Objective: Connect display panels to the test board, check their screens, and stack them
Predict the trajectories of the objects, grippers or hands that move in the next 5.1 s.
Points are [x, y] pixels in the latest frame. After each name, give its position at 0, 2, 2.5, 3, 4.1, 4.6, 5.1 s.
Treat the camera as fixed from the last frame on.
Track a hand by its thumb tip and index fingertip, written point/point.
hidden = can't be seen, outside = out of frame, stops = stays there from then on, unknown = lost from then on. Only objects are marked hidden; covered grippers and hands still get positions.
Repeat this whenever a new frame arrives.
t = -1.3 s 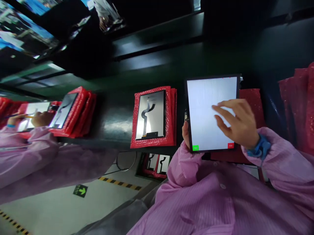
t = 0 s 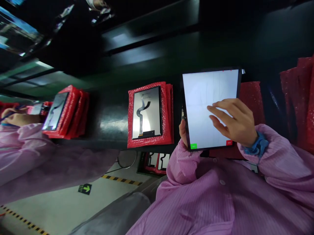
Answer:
display panel with ribbon cable: [211, 109] hidden [211, 110] [209, 110] [211, 111] [214, 111] [231, 115]
right hand: [212, 113]/[209, 108] [216, 119]/[215, 106] [204, 120]/[203, 108] [222, 113]/[217, 104] [226, 110]/[223, 102] [243, 102]/[233, 93] [242, 110]/[227, 93]

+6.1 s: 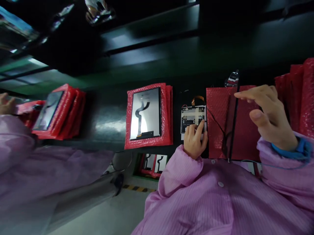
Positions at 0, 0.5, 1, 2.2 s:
display panel with ribbon cable: [234, 116] [254, 119] [234, 119] [230, 115]
left hand: [206, 131]/[205, 121] [212, 138]/[214, 125] [214, 138]/[214, 125] [207, 119]/[207, 121]
right hand: [249, 113]/[234, 95] [269, 120]/[286, 96] [251, 114]/[255, 104] [207, 119]/[212, 124]

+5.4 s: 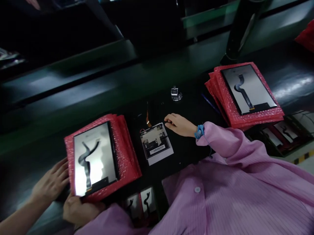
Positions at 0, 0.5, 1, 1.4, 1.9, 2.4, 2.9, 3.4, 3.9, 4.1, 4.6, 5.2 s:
display panel with ribbon cable: [249, 88] [249, 88] [249, 88] [249, 88] [249, 88] [249, 88] [235, 119] [193, 126] [197, 118] [196, 120] [183, 120] [183, 120]
red bubble-wrap sleeve: [249, 92] [249, 92] [249, 92] [249, 92] [249, 92] [248, 95] [235, 124] [191, 130] [197, 122] [195, 124] [182, 122] [182, 122]
orange flex cable: [148, 116] [148, 116] [148, 116] [148, 116] [148, 116] [148, 116] [148, 116] [148, 116] [148, 116] [145, 113] [134, 113] [132, 114]
right hand: [166, 124]/[165, 123] [168, 123]/[168, 124] [178, 103]/[177, 89] [177, 95]/[174, 86] [187, 110]/[187, 97] [239, 120]/[238, 116] [222, 155]/[215, 153] [212, 141]/[203, 136] [190, 97]/[190, 93] [190, 98]/[190, 94] [179, 118]/[181, 108] [177, 115]/[178, 111]

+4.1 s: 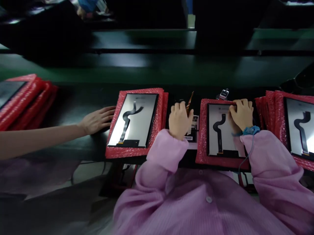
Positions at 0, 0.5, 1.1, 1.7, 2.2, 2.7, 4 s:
orange flex cable: [189, 102] [184, 98] [188, 98] [203, 120] hidden hidden hidden
left hand: [191, 112]/[188, 107] [187, 98]/[188, 102] [189, 100]/[191, 107] [204, 119]/[198, 124] [203, 124]/[200, 130] [206, 126]/[200, 129] [207, 126]/[203, 130]
right hand: [231, 107]/[232, 103] [217, 121]/[221, 112] [219, 118]/[221, 114] [210, 124]/[216, 130] [208, 124]/[210, 131] stops

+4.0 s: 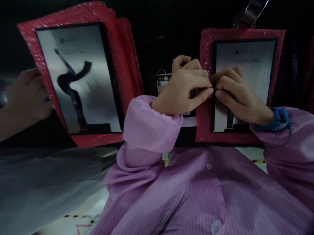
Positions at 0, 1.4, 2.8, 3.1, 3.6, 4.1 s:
blue marker pen: [295, 73] hidden hidden [280, 121] [271, 122] outside
blue pen cap: hidden hidden [207, 143] [211, 135] [211, 136] [208, 136]
left hand: [213, 91]/[206, 98] [198, 112]/[193, 98] [211, 147]/[206, 154] [213, 139]/[211, 137] [214, 141]/[210, 139] [210, 140]/[208, 138]
right hand: [214, 90]/[215, 98] [288, 50]/[274, 46] unknown

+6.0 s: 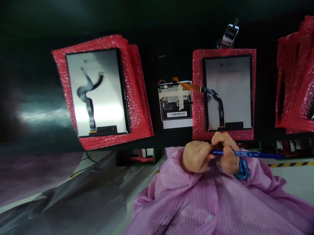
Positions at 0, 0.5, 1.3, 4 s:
blue marker pen: [247, 155] [274, 141] [269, 88] [269, 88]
blue pen cap: [214, 152] [242, 138] hidden hidden
left hand: [217, 158]/[215, 154] [209, 137]/[208, 131] [202, 115]/[194, 103] [189, 113]/[190, 102]

